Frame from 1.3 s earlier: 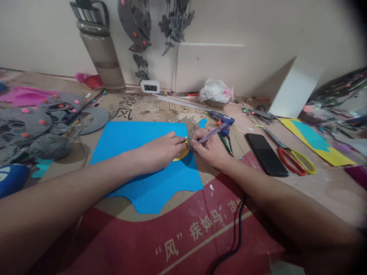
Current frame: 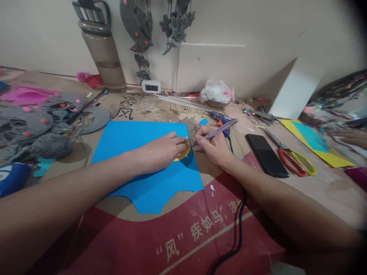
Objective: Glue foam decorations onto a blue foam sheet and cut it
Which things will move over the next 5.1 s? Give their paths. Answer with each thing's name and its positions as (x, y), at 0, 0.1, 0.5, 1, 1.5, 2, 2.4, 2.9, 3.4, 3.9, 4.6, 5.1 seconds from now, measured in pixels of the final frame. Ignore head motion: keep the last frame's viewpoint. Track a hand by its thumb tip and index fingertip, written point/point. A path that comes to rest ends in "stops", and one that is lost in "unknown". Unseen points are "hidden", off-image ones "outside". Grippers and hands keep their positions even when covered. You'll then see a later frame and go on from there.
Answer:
purple pen: (214, 133) (216, 130) (207, 127) (205, 126) (204, 127) stops
right hand: (195, 137)/(198, 144) (197, 131)/(199, 139) (192, 127)/(194, 135) (191, 126)/(192, 134) (191, 127)/(193, 134) (190, 128)/(192, 135) stops

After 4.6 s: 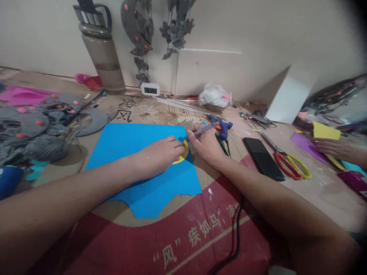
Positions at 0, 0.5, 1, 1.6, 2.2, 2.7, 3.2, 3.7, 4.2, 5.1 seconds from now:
purple pen: (201, 131) (200, 131) (201, 131) (201, 131) (197, 133) (197, 132) (196, 132) (192, 134) (201, 127) (198, 128)
left hand: (181, 158)/(180, 158) (180, 157)/(179, 158) (181, 159)/(181, 160) (187, 182)/(183, 158) (187, 186)/(183, 159) (189, 188)/(185, 159) (190, 197)/(185, 160) stops
right hand: (188, 131)/(189, 137) (187, 132)/(189, 139) (187, 133)/(189, 140) (187, 134)/(189, 140) (183, 137)/(186, 144) (183, 137)/(186, 143) (182, 136)/(184, 143) (178, 140)/(183, 147) (183, 129)/(187, 138) (186, 129)/(190, 138)

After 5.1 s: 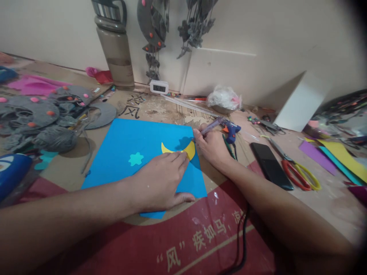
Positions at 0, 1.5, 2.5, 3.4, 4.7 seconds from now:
purple pen: (208, 129) (201, 133) (199, 132) (192, 133) (186, 130)
left hand: (197, 200)/(189, 161) (197, 200)/(190, 160) (197, 200)/(190, 163) (198, 208)/(188, 167) (199, 204)/(190, 165)
right hand: (194, 130)/(198, 139) (187, 135)/(194, 145) (183, 137)/(189, 147) (176, 139)/(183, 148) (170, 139)/(175, 147)

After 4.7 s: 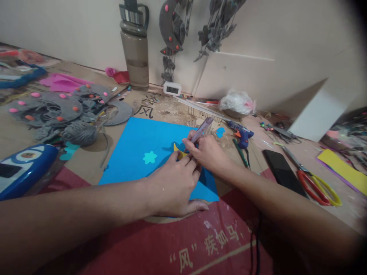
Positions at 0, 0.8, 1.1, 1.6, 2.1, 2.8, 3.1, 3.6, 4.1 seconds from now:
purple pen: (200, 132) (193, 129) (192, 127) stops
right hand: (183, 140)/(188, 148) (177, 136)/(183, 144) (175, 135)/(181, 143) (174, 133)/(180, 143) (174, 131)/(179, 141) stops

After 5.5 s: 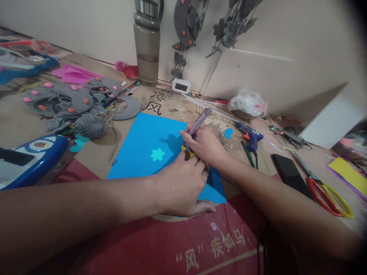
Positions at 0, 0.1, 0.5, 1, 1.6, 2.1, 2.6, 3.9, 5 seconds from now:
purple pen: (198, 125) (198, 125) (196, 124) (205, 123) (239, 145) (233, 158) (230, 159) (255, 168) (203, 160)
left hand: (218, 209)/(206, 170) (218, 208)/(206, 169) (218, 208)/(206, 168) (218, 208)/(206, 169) (218, 210)/(205, 171) (213, 182)/(215, 167) (193, 154)/(201, 152) (190, 154)/(198, 155) (185, 147)/(196, 153)
right hand: (180, 131)/(187, 141) (180, 132)/(187, 142) (179, 135)/(188, 144) (182, 129)/(187, 140) (213, 138)/(207, 136) (217, 146)/(210, 151) (218, 149)/(211, 155) (233, 148)/(220, 139) (187, 156)/(190, 160)

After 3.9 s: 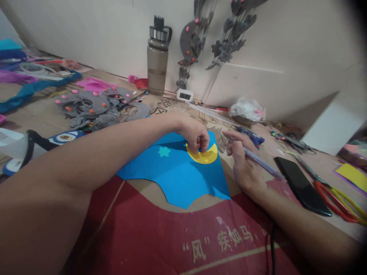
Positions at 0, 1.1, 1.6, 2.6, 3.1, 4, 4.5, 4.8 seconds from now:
purple pen: (256, 160) (207, 155) (206, 154) (209, 156) (212, 156) (215, 156) (209, 150) (208, 149)
left hand: (194, 153)/(202, 154) (189, 146)/(200, 152) (189, 146)/(199, 152) (190, 148)/(198, 152) (193, 152)/(201, 153) (191, 148)/(200, 153) stops
right hand: (234, 142)/(222, 136) (192, 150)/(195, 155) (191, 150)/(195, 155) (192, 150)/(198, 157) (195, 152)/(200, 160) (196, 153)/(196, 150) (190, 147)/(194, 151) (190, 146)/(194, 151)

